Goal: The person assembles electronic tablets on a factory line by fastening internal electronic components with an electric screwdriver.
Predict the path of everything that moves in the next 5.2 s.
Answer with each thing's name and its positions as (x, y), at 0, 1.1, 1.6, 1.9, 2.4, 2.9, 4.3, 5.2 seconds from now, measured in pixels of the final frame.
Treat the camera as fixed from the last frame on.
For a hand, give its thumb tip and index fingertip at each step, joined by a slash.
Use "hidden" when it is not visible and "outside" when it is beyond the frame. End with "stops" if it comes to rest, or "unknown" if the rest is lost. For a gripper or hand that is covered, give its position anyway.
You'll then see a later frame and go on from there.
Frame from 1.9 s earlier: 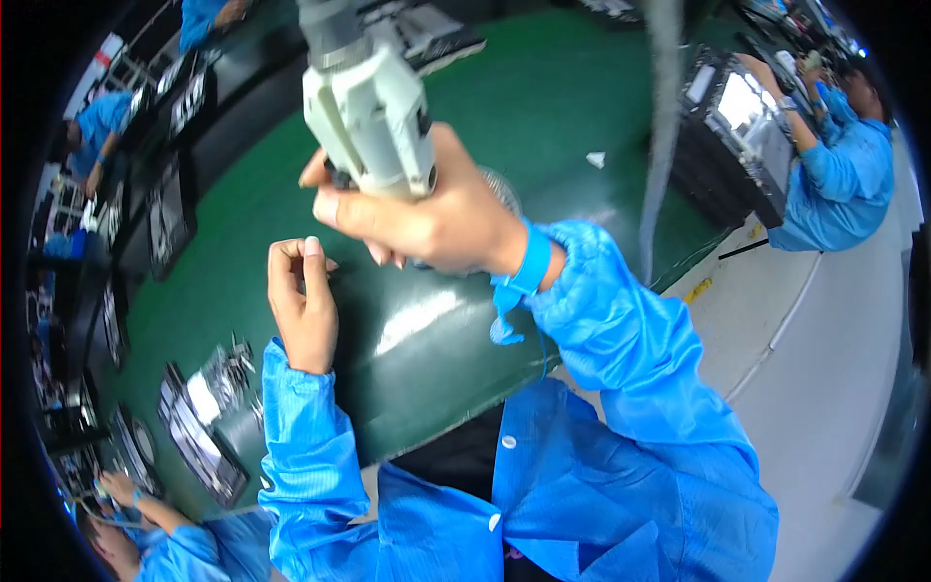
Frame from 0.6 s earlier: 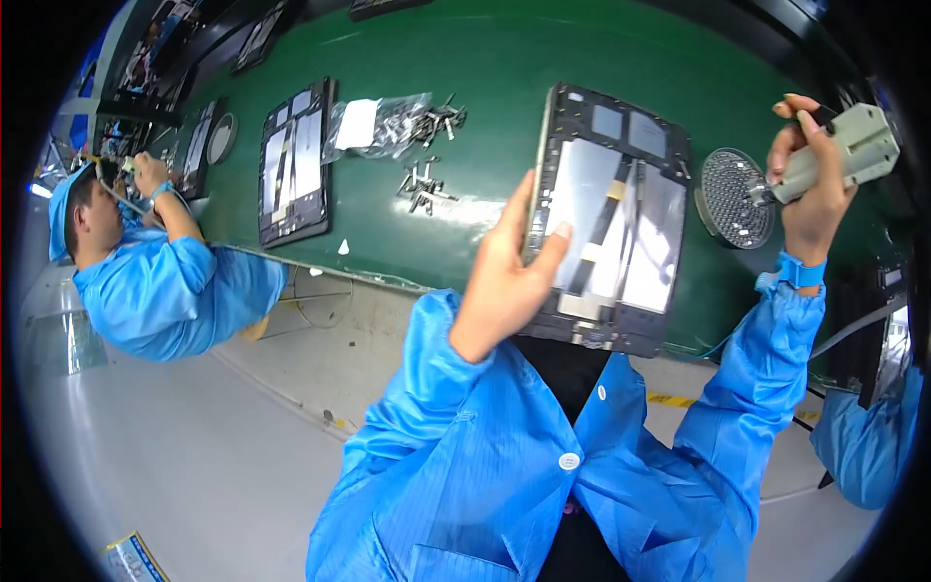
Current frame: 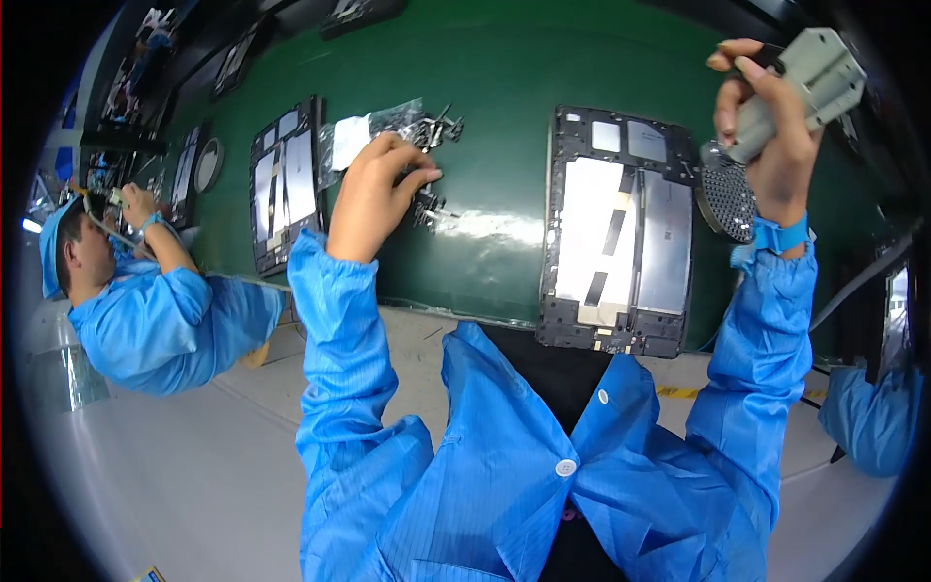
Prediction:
white electric screwdriver: (793, 96) hidden (618, 47) (596, 66) (598, 83) (598, 92) (579, 112) (578, 100)
small black flex cable component: (433, 180) (578, 109) (580, 115) (577, 130) (581, 127) (582, 130) (583, 129) hidden
left hand: (429, 169)/(427, 159) (568, 108)/(569, 101) (570, 116)/(571, 116) (572, 126)/(575, 130) (571, 125)/(577, 121) (571, 127)/(577, 121) (560, 124)/(568, 115) (556, 121)/(558, 124)

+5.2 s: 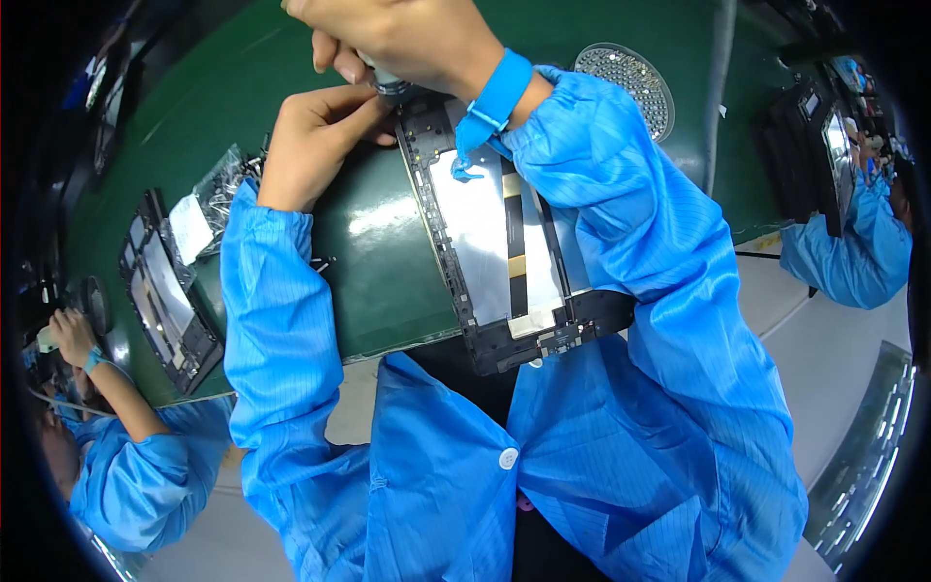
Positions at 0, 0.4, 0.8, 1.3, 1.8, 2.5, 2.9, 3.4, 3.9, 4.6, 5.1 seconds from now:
white electric screwdriver: (384, 70) (402, 21) (723, 24) (713, 24) (704, 29) (697, 28) (703, 30) (722, 25) (724, 27) (734, 15) (726, 23)
open black tablet with silver battery: (512, 236) (512, 236) (426, 44) outside stops
open black tablet with silver battery: hidden hidden hidden hidden hidden hidden hidden outside outside (472, 159) (501, 202)
left hand: (382, 100)/(388, 101) (541, 383)/(513, 294) (404, 148)/(382, 92) outside outside/(412, 572) (385, 575)/(397, 557) (382, 577)/(397, 552) (322, 108)/(327, 151) outside (410, 233)/(351, 187) (283, 268)/(255, 263)
right hand: (297, 2)/(312, 29) outside outside (667, 6)/(651, 11) (666, 0)/(652, 8) outside (659, 1)/(644, 10) outside (665, 14)/outside outside outside

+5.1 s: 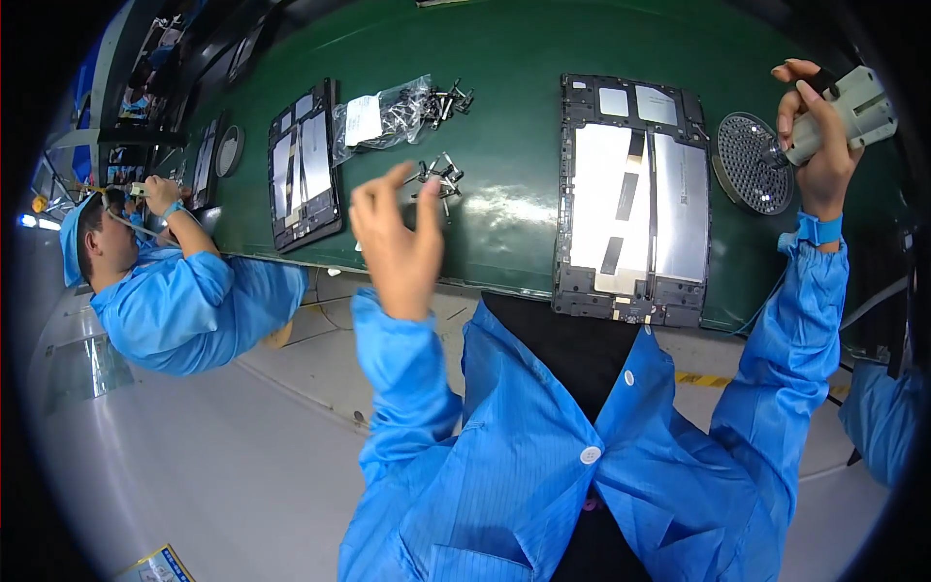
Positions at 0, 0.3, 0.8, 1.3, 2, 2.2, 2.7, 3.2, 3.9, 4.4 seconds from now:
white electric screwdriver: (844, 119) (839, 104) (772, 33) outside outside outside (653, 12) (637, 23) (601, 47) (589, 65)
small black flex cable component: hidden (432, 151) (535, 61) (564, 58) (517, 20) (524, 30) (574, 68) (577, 73) (586, 103) (582, 107)
left hand: (431, 186)/(409, 172) (426, 151)/(417, 146) (524, 50)/(524, 44) (544, 44)/(549, 42) (506, 36)/(504, 28) (514, 35)/(525, 32) (552, 66)/(554, 65) (558, 70)/(560, 67) (572, 107)/(571, 100) (573, 104)/(576, 97)
right hand: (811, 89)/(788, 58) (805, 81)/(779, 50) (717, 15)/outside outside outside outside outside outside outside/(547, 3) outside

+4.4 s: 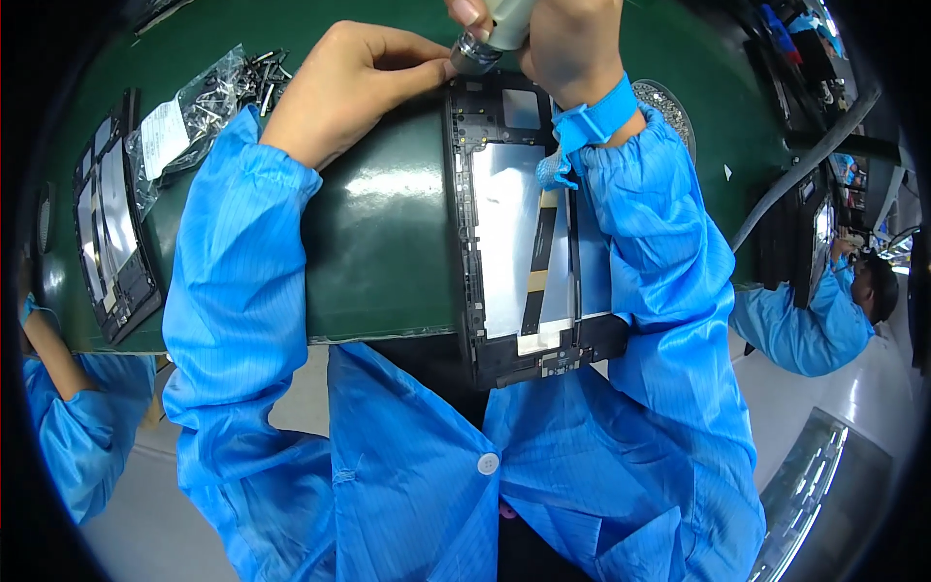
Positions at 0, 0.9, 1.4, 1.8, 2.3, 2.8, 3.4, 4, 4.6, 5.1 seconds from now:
white electric screwdriver: (502, 22) (479, 43) (488, 41) (486, 31) (803, 90) (778, 113) (739, 125) (732, 129) (795, 123) (778, 107)
open black tablet with silver battery: (535, 233) (535, 233) (535, 233) (535, 233) (542, 111) outside hidden hidden hidden hidden
open black tablet with silver battery: (116, 221) (116, 221) (116, 221) (116, 221) (116, 221) (116, 221) (116, 221) (116, 221) (116, 221) (92, 240)
left hand: (447, 73)/(447, 63) (423, 69)/(425, 58) (434, 70)/(433, 62) (427, 131)/(400, 80) (485, 232)/(485, 164) outside (602, 181)/(640, 96) (479, 160)/(481, 89) (89, 258)/(76, 278) (70, 313)/(65, 301)
right hand: outside outside outside outside (796, 48)/(780, 16) (751, 85)/(730, 80) (739, 78)/(722, 82) (737, 79)/(719, 83) (765, 94)/(729, 60) (748, 76)/(724, 47)

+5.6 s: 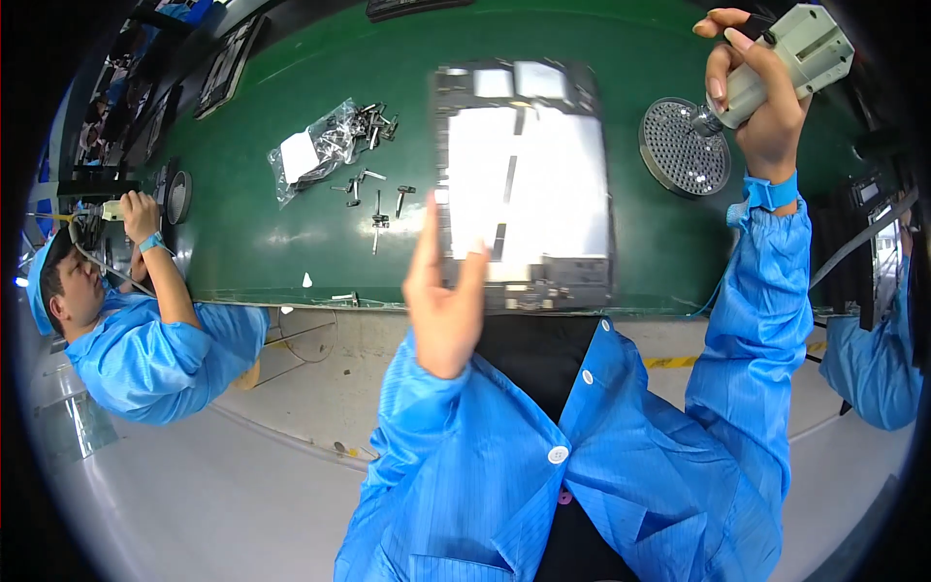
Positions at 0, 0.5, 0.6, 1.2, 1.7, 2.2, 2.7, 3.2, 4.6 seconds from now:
white electric screwdriver: (783, 64) (706, 47) (687, 38) (686, 8) (679, 17) (668, 11) (654, 20) (609, 43) (488, 108)
open black tablet with silver battery: (524, 186) (563, 244) stops
small black flex cable component: (380, 223) (380, 223) (380, 223) (380, 223) (392, 228) (348, 190) (424, 139) (515, 119) (506, 132)
left hand: (471, 248)/(424, 197) (479, 243)/(440, 223) (483, 163)/(440, 136) (498, 124)/(494, 114) (383, 236)/(380, 218) (337, 195)/(334, 190) (410, 140)/(414, 128) (498, 126)/(506, 118) (485, 136)/(487, 131)
right hand: (745, 40)/(711, 13) (664, 4)/outside outside outside outside outside outside (558, 3)/(532, 0) (451, 11)/(448, 45)

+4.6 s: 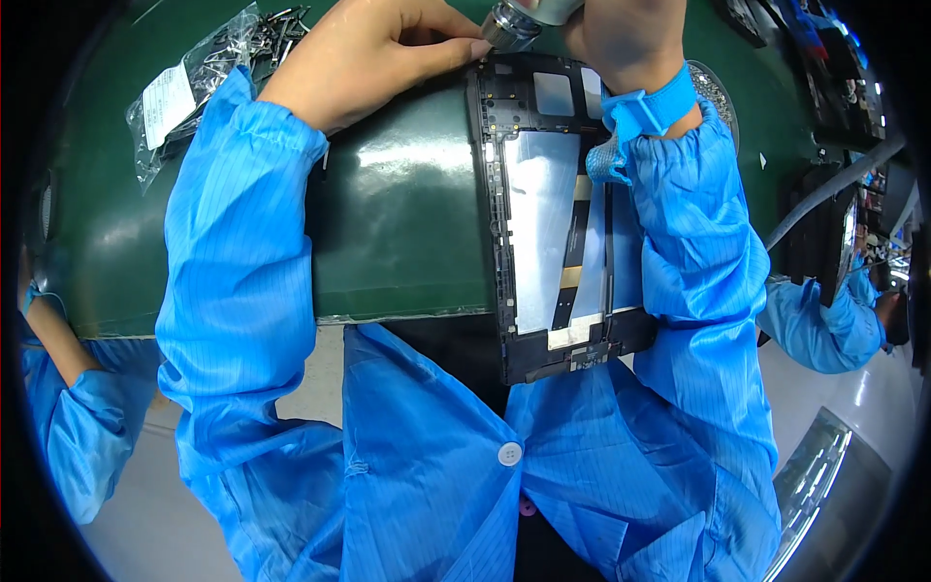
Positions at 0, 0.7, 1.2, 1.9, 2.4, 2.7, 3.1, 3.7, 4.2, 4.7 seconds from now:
white electric screwdriver: (531, 15) (510, 31) (506, 32) (532, 17) outside (791, 79) (821, 105) (813, 101) (792, 115) (779, 119)
open black tablet with silver battery: (561, 218) (561, 218) (561, 218) (561, 218) (561, 218) (584, 126) outside outside stops
left hand: (458, 53)/(456, 47) (477, 51)/(470, 49) (451, 59)/(449, 57) (453, 55)/(450, 44) (553, 370)/(561, 277) (501, 267)/(505, 189) outside outside (633, 147)/(659, 41) (611, 135)/(630, 33)

